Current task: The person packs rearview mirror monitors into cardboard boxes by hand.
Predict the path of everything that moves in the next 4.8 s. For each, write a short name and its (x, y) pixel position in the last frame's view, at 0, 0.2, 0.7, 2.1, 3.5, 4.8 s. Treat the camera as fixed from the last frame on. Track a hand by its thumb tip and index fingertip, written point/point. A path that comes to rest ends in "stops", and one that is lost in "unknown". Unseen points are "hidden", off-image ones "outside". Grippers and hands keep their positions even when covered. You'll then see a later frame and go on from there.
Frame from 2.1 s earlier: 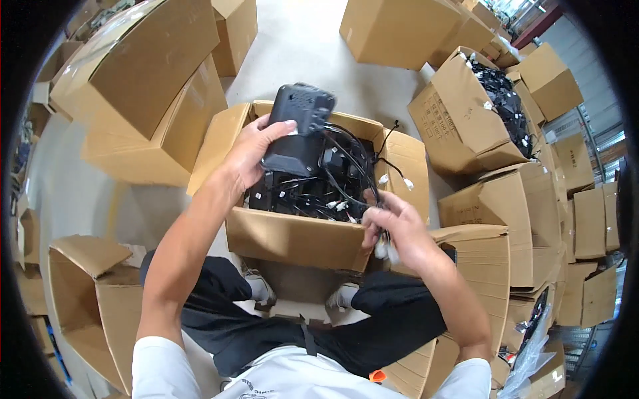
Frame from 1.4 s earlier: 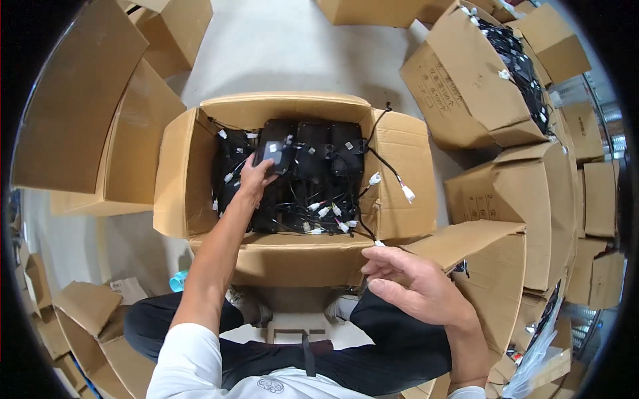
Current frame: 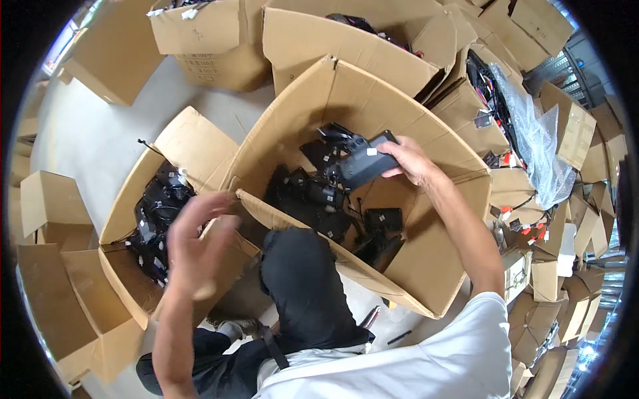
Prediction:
black mirror monitor with cables: (366, 162) (311, 156) (82, 263) hidden hidden hidden
black mirror monitor with cables: (383, 219) (383, 219) (381, 218) (107, 255) hidden (135, 243)
black mirror monitor with cables: (379, 250) (379, 250) hidden hidden (378, 248) (393, 223)
left hand: (227, 219)/(219, 193) (279, 197)/(289, 150) (84, 286)/(84, 278) (116, 260)/(120, 252) (156, 271)/(153, 268) (172, 277)/(172, 270)
right hand: (377, 147)/(372, 148) (336, 120)/(316, 132) (385, 228)/(384, 228) (130, 225)/(126, 215) (397, 239)/(397, 226) (402, 228)/(406, 216)

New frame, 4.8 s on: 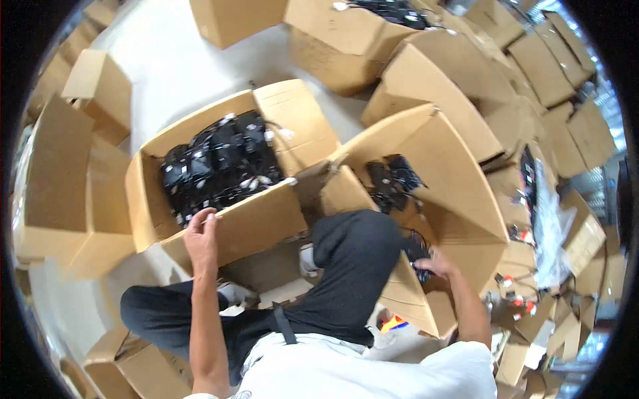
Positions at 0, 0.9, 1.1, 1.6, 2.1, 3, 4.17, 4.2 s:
black mirror monitor with cables: (416, 255) (285, 213) (272, 228) (194, 170) (197, 164) stops
black mirror monitor with cables: (383, 183) hidden hidden hidden hidden hidden (367, 173) (376, 174)
left hand: (216, 214)/(217, 209) (265, 253)/(243, 208) (235, 262)/(228, 232) (124, 221)/(139, 168) (76, 197)/(99, 183) (119, 200)/(129, 198) (202, 210)/(207, 209) (208, 206)/(213, 204)
right hand: (418, 265)/(422, 257) (280, 196)/(271, 199) (280, 199)/(268, 210) (138, 195)/(159, 129) (187, 167)/(193, 172) (214, 186)/(224, 177) (371, 177)/(379, 171) (377, 178)/(383, 172)

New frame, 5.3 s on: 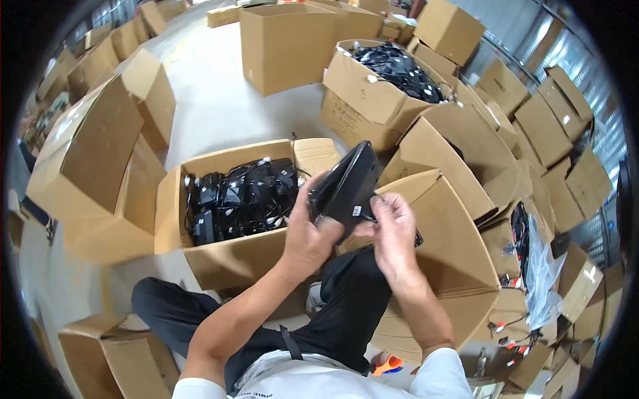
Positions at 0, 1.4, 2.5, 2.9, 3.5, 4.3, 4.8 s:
black mirror monitor with cables: (344, 190) (223, 223) hidden hidden hidden hidden (227, 223)
black mirror monitor with cables: (410, 226) (410, 226) (410, 226) (410, 226) (403, 233) (396, 205) (269, 227)
black mirror monitor with cables: hidden hidden (386, 263) (386, 263) (380, 279) stops
left hand: (334, 203)/(321, 175) (178, 214)/(173, 198) (252, 253)/(251, 239) (247, 250)/(248, 237) (247, 251)/(246, 238) (374, 209)/(360, 176) (283, 255)/(279, 204)
right hand: (378, 197)/(377, 199) (236, 234)/(244, 240) (386, 258)/(393, 259) (382, 254)/(390, 252) (396, 248)/(401, 242) (391, 231)/(391, 218) (292, 251)/(293, 228)

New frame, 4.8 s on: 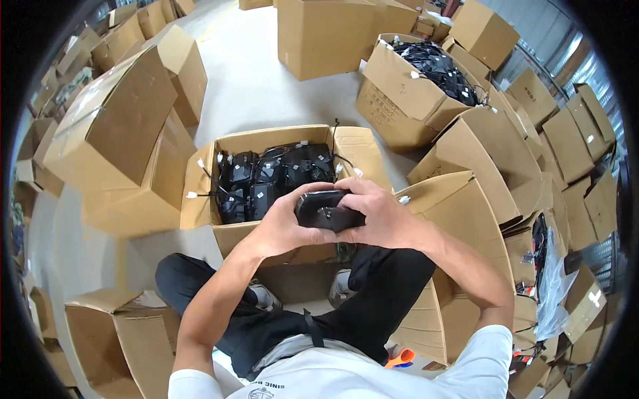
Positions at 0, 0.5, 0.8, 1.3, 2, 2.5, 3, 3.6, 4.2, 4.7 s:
black mirror monitor with cables: (329, 210) (337, 168) (296, 103) (300, 195) (287, 200) stops
black mirror monitor with cables: (387, 242) (387, 242) (387, 242) (387, 242) (387, 242) (387, 242) (393, 238) (412, 234) (423, 228) (423, 228)
black mirror monitor with cables: hidden hidden hidden hidden hidden hidden hidden (384, 253) (388, 250) (407, 254)
left hand: (334, 239)/(333, 188) (319, 174)/(330, 156) (252, 154)/(299, 130) (240, 185)/(243, 181) (251, 206)/(252, 194) (264, 239)/(269, 226) (260, 247)/(261, 220) (263, 243)/(264, 216) stops
right hand: (342, 236)/(346, 213) (366, 148)/(368, 134) (336, 101)/(332, 90) (305, 194)/(309, 199) (317, 200)/(326, 198) (426, 242)/(425, 247) (386, 251)/(389, 247) (405, 250)/(406, 252) (391, 257)/(393, 250) (407, 262)/(413, 260)

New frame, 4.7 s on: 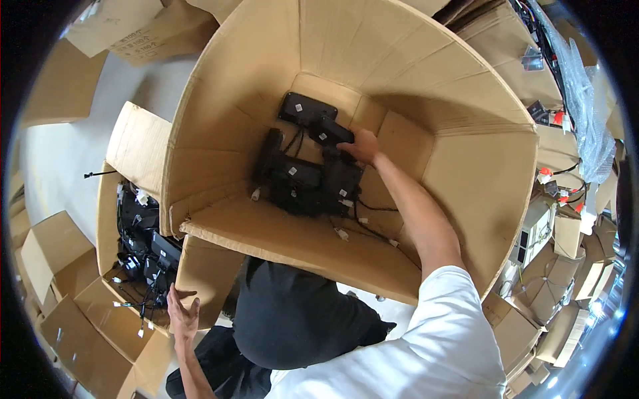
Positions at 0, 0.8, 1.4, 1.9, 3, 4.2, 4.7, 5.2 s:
black mirror monitor with cables: (308, 110) (285, 122) outside outside hidden hidden hidden hidden
black mirror monitor with cables: (332, 133) (308, 130) outside outside outside (175, 223) (168, 225) (168, 225)
left hand: (195, 301)/(173, 283) (196, 292)/(174, 275) (156, 382)/(120, 367) outside/(147, 365) (249, 397)/(230, 370) (196, 217)/(186, 226) (199, 218)/(192, 210) (175, 184)/(183, 190)
right hand: (339, 145)/(347, 132) (307, 145)/(312, 134) outside outside (211, 386)/(183, 351) (159, 356)/(129, 323) (179, 367)/(143, 346) (194, 366)/(156, 344)

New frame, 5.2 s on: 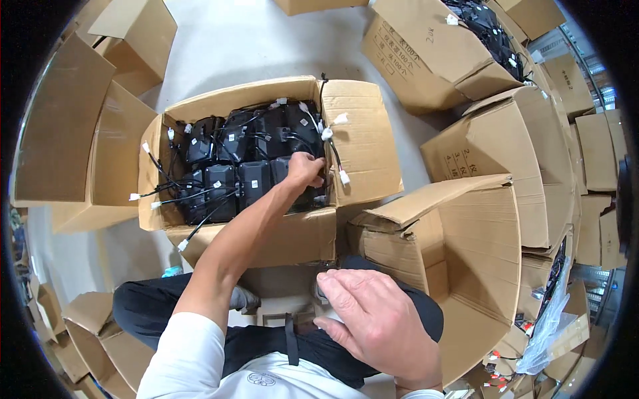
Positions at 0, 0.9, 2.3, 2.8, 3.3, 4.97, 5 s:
black mirror monitor with cables: hidden hidden (380, 245) (382, 246) (431, 252) (220, 244) (222, 237)
left hand: (321, 160)/(316, 169) (318, 160)/(314, 146) (280, 219)/(278, 207) (284, 219)/(281, 207) (289, 219)/(285, 209) (199, 260)/(222, 231) (204, 249)/(225, 221)
right hand: (324, 323)/(324, 279) (323, 330)/(325, 287) (379, 261)/(394, 251) (381, 258)/(387, 256) (422, 263)/(432, 258) (246, 284)/(262, 225) (248, 277)/(266, 219)

